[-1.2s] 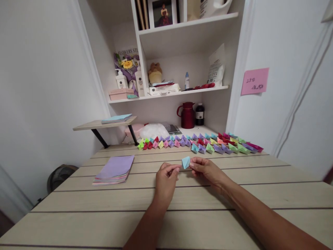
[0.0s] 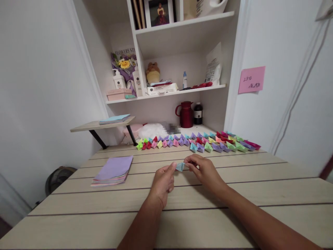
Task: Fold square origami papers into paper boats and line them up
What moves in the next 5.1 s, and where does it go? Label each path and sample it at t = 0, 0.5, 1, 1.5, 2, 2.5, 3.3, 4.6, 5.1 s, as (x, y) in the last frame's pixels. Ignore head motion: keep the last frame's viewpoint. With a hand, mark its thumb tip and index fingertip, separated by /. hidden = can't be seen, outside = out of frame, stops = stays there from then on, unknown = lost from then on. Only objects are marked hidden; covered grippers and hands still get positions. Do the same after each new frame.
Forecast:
light blue origami paper boat: (180, 167) (179, 168) (178, 167) (180, 169) (180, 170) (182, 168) (184, 174) (185, 177) (186, 178)
left hand: (175, 162)/(176, 172) (175, 162)/(175, 172) (174, 162)/(174, 173) (178, 165)/(176, 174) (179, 164)/(175, 174) (178, 171)/(175, 165) (182, 176)/(183, 176) (177, 179)/(184, 174) (177, 179)/(183, 177)
right hand: (187, 164)/(186, 167) (185, 164)/(184, 165) (183, 170)/(179, 157) (185, 171)/(178, 159) (186, 170)/(184, 169) (189, 167)/(187, 167) (187, 176)/(184, 174) (188, 175)/(185, 175) (185, 174)/(187, 176)

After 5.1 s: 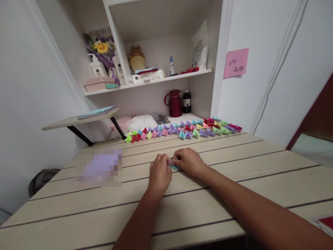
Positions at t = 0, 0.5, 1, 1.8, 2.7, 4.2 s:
left hand: (165, 168)/(171, 165) (166, 168)/(168, 162) (165, 168)/(170, 162) (171, 167)/(173, 165) (173, 168)/(173, 166) (170, 165)/(173, 166)
right hand: (173, 162)/(175, 163) (177, 165)/(172, 160) (176, 165)/(172, 163) (180, 168)/(172, 166) (181, 164)/(175, 164) (183, 171)/(176, 164)

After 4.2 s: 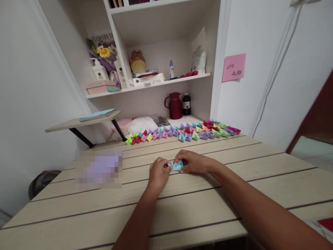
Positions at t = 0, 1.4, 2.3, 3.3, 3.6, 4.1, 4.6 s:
light blue origami paper boat: (177, 166) (171, 158) (168, 155) (171, 157) (170, 159) stops
left hand: (170, 167)/(173, 168) (167, 163)/(167, 164) (167, 161)/(167, 164) (160, 154)/(153, 148) (172, 162)/(170, 159) (170, 162)/(171, 165) (170, 161)/(170, 165)
right hand: (183, 173)/(176, 166) (173, 164)/(172, 160) (172, 158)/(175, 157) (175, 154)/(175, 147) (174, 159)/(173, 150) (173, 160)/(170, 154) (173, 159)/(169, 154)

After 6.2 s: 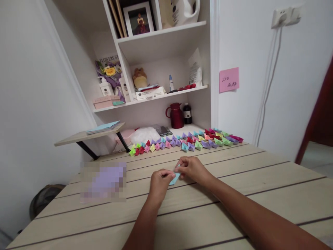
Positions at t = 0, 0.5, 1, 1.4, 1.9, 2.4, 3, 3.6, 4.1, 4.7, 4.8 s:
light blue origami paper boat: (175, 177) (174, 172) (172, 174) (169, 170) (169, 171) (169, 169) (168, 166) (161, 167) (171, 169) stops
left hand: (176, 175)/(177, 176) (175, 173)/(174, 172) (174, 172)/(173, 172) (172, 170)/(171, 169) (171, 170)/(170, 171) (170, 170)/(169, 171) (168, 168)/(169, 170) (162, 166)/(163, 167) (169, 172)/(173, 172) (171, 173)/(171, 174) (168, 171)/(169, 172)
right hand: (175, 170)/(177, 171) (181, 153)/(179, 162) (172, 170)/(179, 173) (174, 160)/(174, 171) (170, 170)/(174, 177) (168, 176)/(172, 180) (165, 180)/(168, 183) (167, 182)/(170, 184) (178, 171)/(174, 156) (179, 170)/(179, 172) (179, 168)/(180, 170)

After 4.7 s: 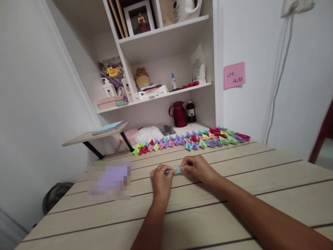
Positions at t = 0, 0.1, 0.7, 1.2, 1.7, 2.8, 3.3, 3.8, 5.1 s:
light blue origami paper boat: (176, 171) (177, 169) (176, 164) (177, 169) (178, 183) (186, 169) (185, 170) (185, 172) (184, 176)
left hand: (175, 172)/(175, 173) (172, 170)/(173, 171) (172, 170)/(165, 159) (174, 174)/(169, 165) (173, 175)/(171, 167) (173, 177)/(176, 163) (176, 179)/(184, 174) (179, 179)/(181, 180) (180, 180)/(182, 180)
right hand: (183, 169)/(183, 171) (183, 167)/(184, 169) (185, 162)/(185, 164) (187, 170)/(183, 165) (185, 174)/(185, 171) (191, 165)/(190, 166) (191, 165)/(189, 167) (187, 163)/(185, 160) (185, 174)/(183, 176)

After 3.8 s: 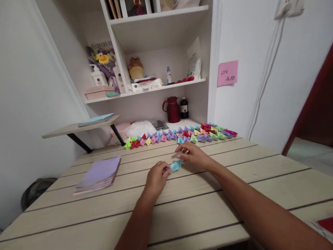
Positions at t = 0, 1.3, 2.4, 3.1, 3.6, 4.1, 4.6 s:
light blue origami paper boat: (175, 166) (174, 169) (170, 164) (167, 164) (167, 164) (166, 164) (168, 162)
left hand: (169, 173)/(171, 173) (171, 173)/(172, 174) (162, 170)/(165, 165) (155, 167)/(155, 161) (155, 167)/(158, 163) stops
right hand: (178, 157)/(176, 154) (175, 167)/(174, 170) (179, 167)/(174, 162) (178, 165)/(171, 158) (176, 167)/(173, 164) (175, 166)/(172, 164) (175, 161)/(176, 163)

